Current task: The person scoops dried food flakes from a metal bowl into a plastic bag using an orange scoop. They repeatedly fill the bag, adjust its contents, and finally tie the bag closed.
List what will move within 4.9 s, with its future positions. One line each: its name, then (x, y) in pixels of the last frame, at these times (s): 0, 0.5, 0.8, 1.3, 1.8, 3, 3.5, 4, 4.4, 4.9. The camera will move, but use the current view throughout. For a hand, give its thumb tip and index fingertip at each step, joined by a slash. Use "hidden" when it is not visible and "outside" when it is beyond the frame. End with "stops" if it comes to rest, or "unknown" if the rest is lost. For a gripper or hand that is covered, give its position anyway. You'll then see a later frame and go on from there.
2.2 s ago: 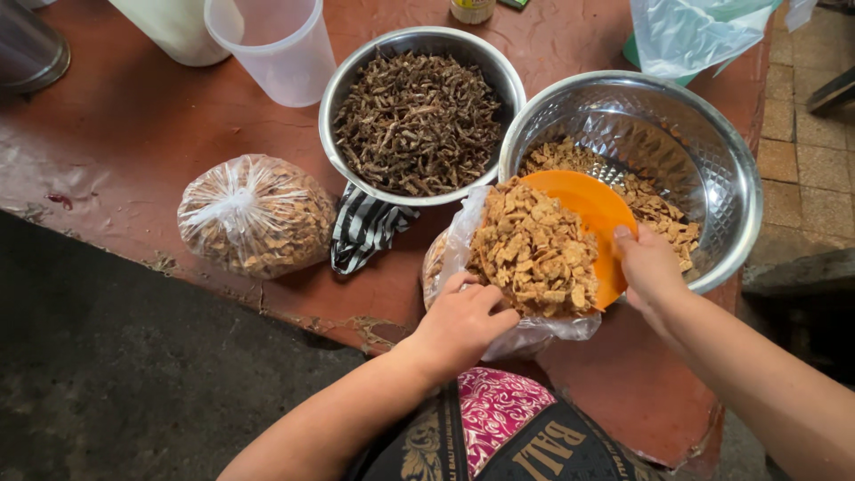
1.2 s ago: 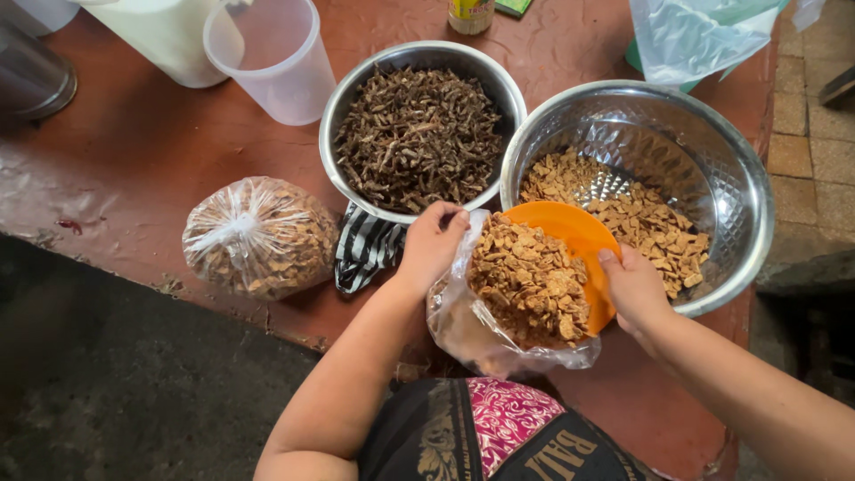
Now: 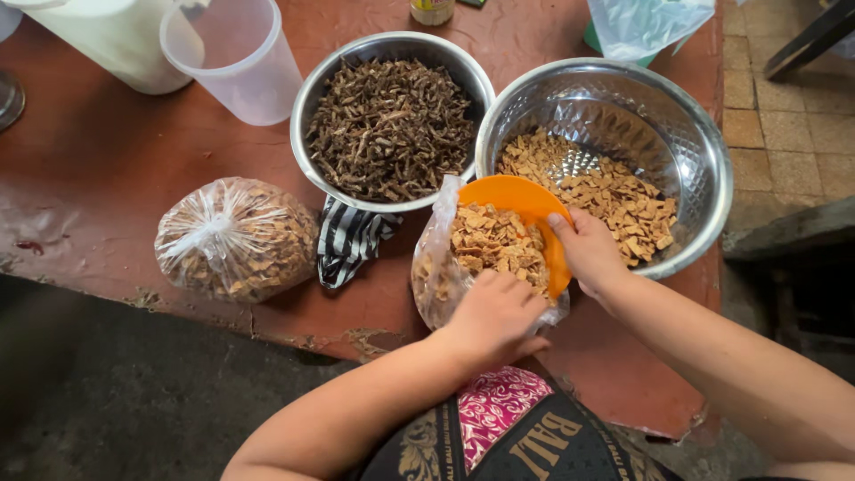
orange plastic plate scoop: (514, 238) (515, 237) (515, 247) (602, 172) (648, 149) (614, 124) (599, 138) (578, 156) (556, 178) (552, 191)
open clear plastic bag of flakes: (478, 270) (480, 270) (479, 272) (489, 270) (495, 272) (507, 276) (491, 306) stops
left hand: (541, 341)/(535, 311) (547, 336)/(535, 332) (528, 340)/(523, 331) (522, 337)/(512, 328) (488, 285)/(484, 276) (477, 227)/(473, 217) (483, 234)/(467, 215) (490, 242)/(472, 207) stops
right hand: (552, 216)/(542, 221) (544, 235)/(537, 214) (553, 252)/(536, 219) (668, 208)/(669, 171) (684, 149)/(683, 123) (643, 128)/(614, 108) (624, 112)/(624, 93) (606, 138)/(616, 118) (581, 155)/(576, 156) (574, 171)/(566, 173)

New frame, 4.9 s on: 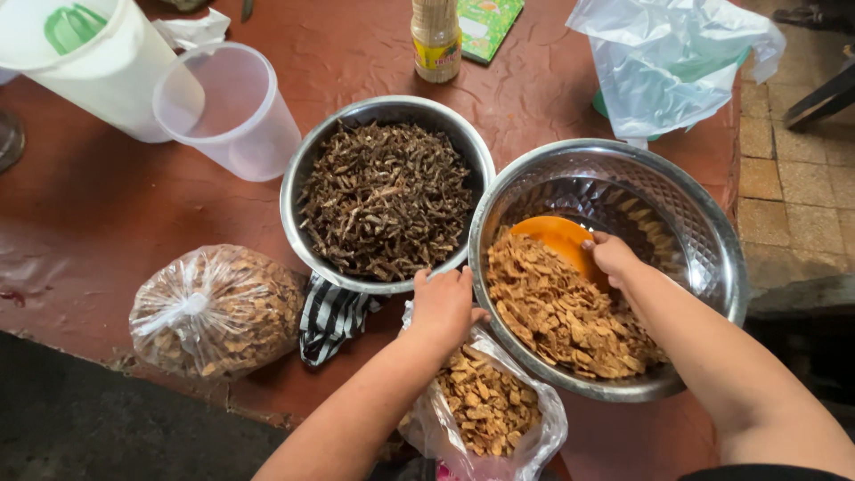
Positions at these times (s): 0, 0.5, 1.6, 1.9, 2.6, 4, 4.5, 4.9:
orange plastic plate scoop: (554, 254) (567, 245) (564, 247) (518, 275) (520, 317) (506, 319) (502, 314) (497, 312)
open clear plastic bag of flakes: (484, 404) (484, 404) (485, 366) (486, 375) (479, 376) (470, 392) (468, 363) (471, 365)
left hand: (488, 320)/(467, 276) (479, 333)/(464, 298) (420, 373)/(433, 314) (428, 366)/(429, 302) (425, 305)/(405, 275) (437, 325)/(432, 275) (514, 452)/(512, 448) (534, 456)/(541, 439)
right hand: (578, 236)/(570, 236) (606, 223)/(598, 226) (622, 235)/(609, 237) (580, 267)/(570, 273) (577, 298)/(567, 300) (535, 295)/(526, 297) (534, 299)/(522, 295) (528, 294)/(518, 282)

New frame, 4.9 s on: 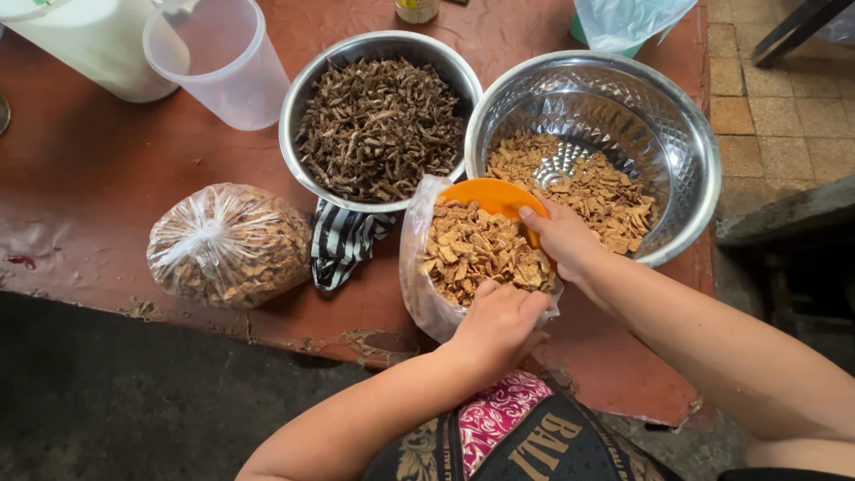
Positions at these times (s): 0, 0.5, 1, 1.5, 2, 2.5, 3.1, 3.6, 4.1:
orange plastic plate scoop: (494, 230) (500, 226) (501, 231) (523, 226) (626, 126) (538, 140) (591, 115) (539, 183) (543, 197)
open clear plastic bag of flakes: (474, 265) (475, 265) (472, 269) (474, 272) (482, 276) (490, 280) (481, 284) stops
left hand: (539, 331)/(544, 312) (538, 319)/(534, 309) (530, 322)/(527, 313) (497, 306)/(491, 290) (428, 224)/(420, 221) (432, 248)/(423, 243) (413, 264)/(404, 259) stops
right hand: (522, 208)/(512, 200) (532, 211)/(523, 202) (543, 217)/(532, 207) (575, 221)/(564, 200) (672, 130)/(671, 112) (560, 145)/(533, 138) (617, 99)/(609, 85) (562, 160)/(549, 148) (562, 180)/(558, 171)

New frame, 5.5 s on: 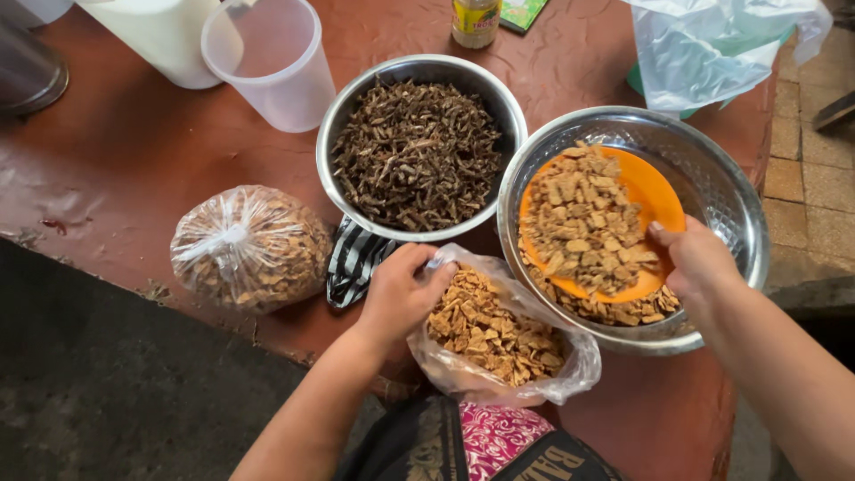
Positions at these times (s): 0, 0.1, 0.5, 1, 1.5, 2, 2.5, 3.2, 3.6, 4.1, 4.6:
orange plastic plate scoop: (601, 223) (589, 232) (551, 266) (537, 301) (535, 293) (538, 277) (534, 279) (541, 281) (554, 291) (628, 242) (616, 240)
left hand: (452, 268)/(443, 259) (455, 262)/(449, 254) (448, 235)/(453, 233) (456, 221)/(457, 224) (472, 228)/(475, 228) (467, 234)/(469, 221) (452, 233)/(462, 225) (449, 236)/(459, 226) (446, 236)/(456, 228) (451, 288)/(440, 267) (435, 293)/(429, 282)
right hand: (656, 222)/(647, 209) (647, 228)/(636, 216) (606, 270)/(600, 250) (590, 297)/(587, 276) (569, 272)/(564, 263) (570, 254)/(567, 237) (582, 268)/(578, 248) (597, 294)/(592, 273) (616, 317)/(617, 294) (673, 250)/(674, 235) (559, 406)/(550, 379)

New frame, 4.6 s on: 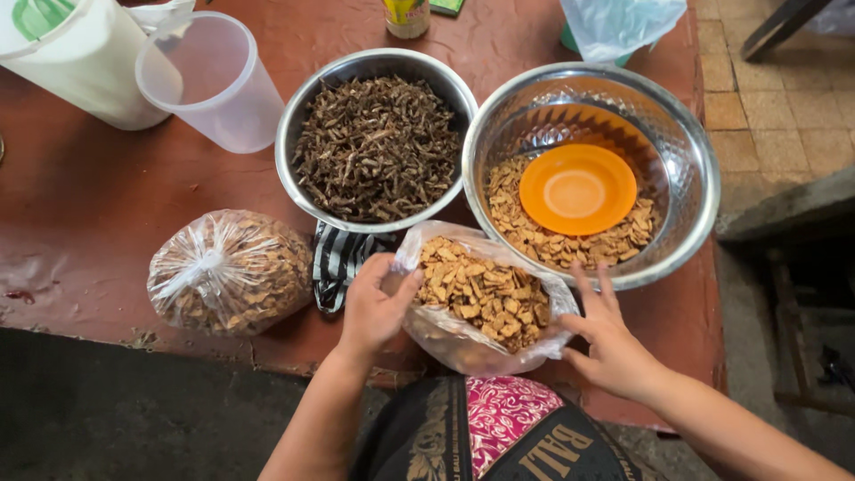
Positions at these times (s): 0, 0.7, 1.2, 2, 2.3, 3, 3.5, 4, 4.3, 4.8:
orange plastic plate scoop: (577, 188) (577, 188) (577, 188) (577, 188) (577, 188) (578, 186) (593, 153) (551, 134) (582, 138) (545, 201)
open clear plastic bag of flakes: (481, 299) (487, 302) (514, 316) (490, 321) (486, 317) (477, 311) stops
left hand: (419, 274)/(411, 266) (431, 284)/(430, 275) (452, 299)/(454, 294) (395, 279)/(400, 285) (386, 262)/(393, 267) (398, 281)/(392, 266) (362, 307)/(356, 289) (357, 317)/(351, 304) (364, 319)/(358, 308) (348, 332)/(344, 322)
right hand: (559, 356)/(546, 333) (573, 338)/(562, 329) (636, 339)/(631, 339) (621, 340)/(619, 352) (613, 349)/(610, 359) (608, 202)/(632, 176) (634, 133)/(642, 113) (587, 119)/(575, 105) (620, 126)/(620, 114) (572, 182)/(564, 175)

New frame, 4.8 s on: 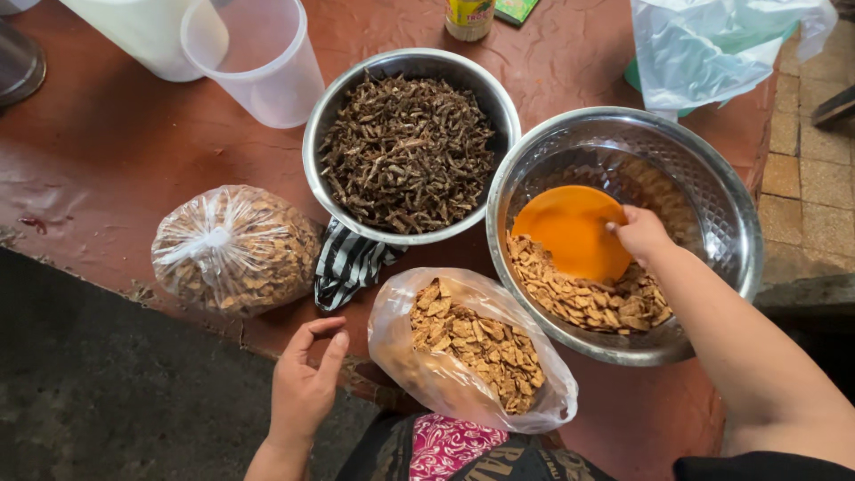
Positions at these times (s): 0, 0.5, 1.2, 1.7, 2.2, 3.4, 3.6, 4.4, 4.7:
orange plastic plate scoop: (572, 237) (570, 252) (622, 213) (571, 248) (543, 267) (570, 301) (646, 218) (588, 260) (609, 288)
open clear plastic bag of flakes: (470, 350) (470, 350) (470, 350) (486, 339) (495, 341) (494, 338) (503, 344) (506, 371) (506, 371)
left hand: (341, 338)/(340, 326) (342, 336)/(341, 324) (428, 372)/(414, 338) (420, 338)/(408, 284) (429, 345)/(413, 260) (439, 368)/(431, 292) (431, 396)/(451, 347) (366, 290)/(377, 279) (413, 260)/(427, 266)
right hand: (605, 224)/(598, 215) (597, 239)/(591, 235) (667, 215)/(662, 204) (640, 254)/(629, 229) (605, 268)/(597, 244) (627, 332)/(617, 295) (691, 272)/(686, 245) (625, 292)/(591, 266) (619, 365)/(611, 322)

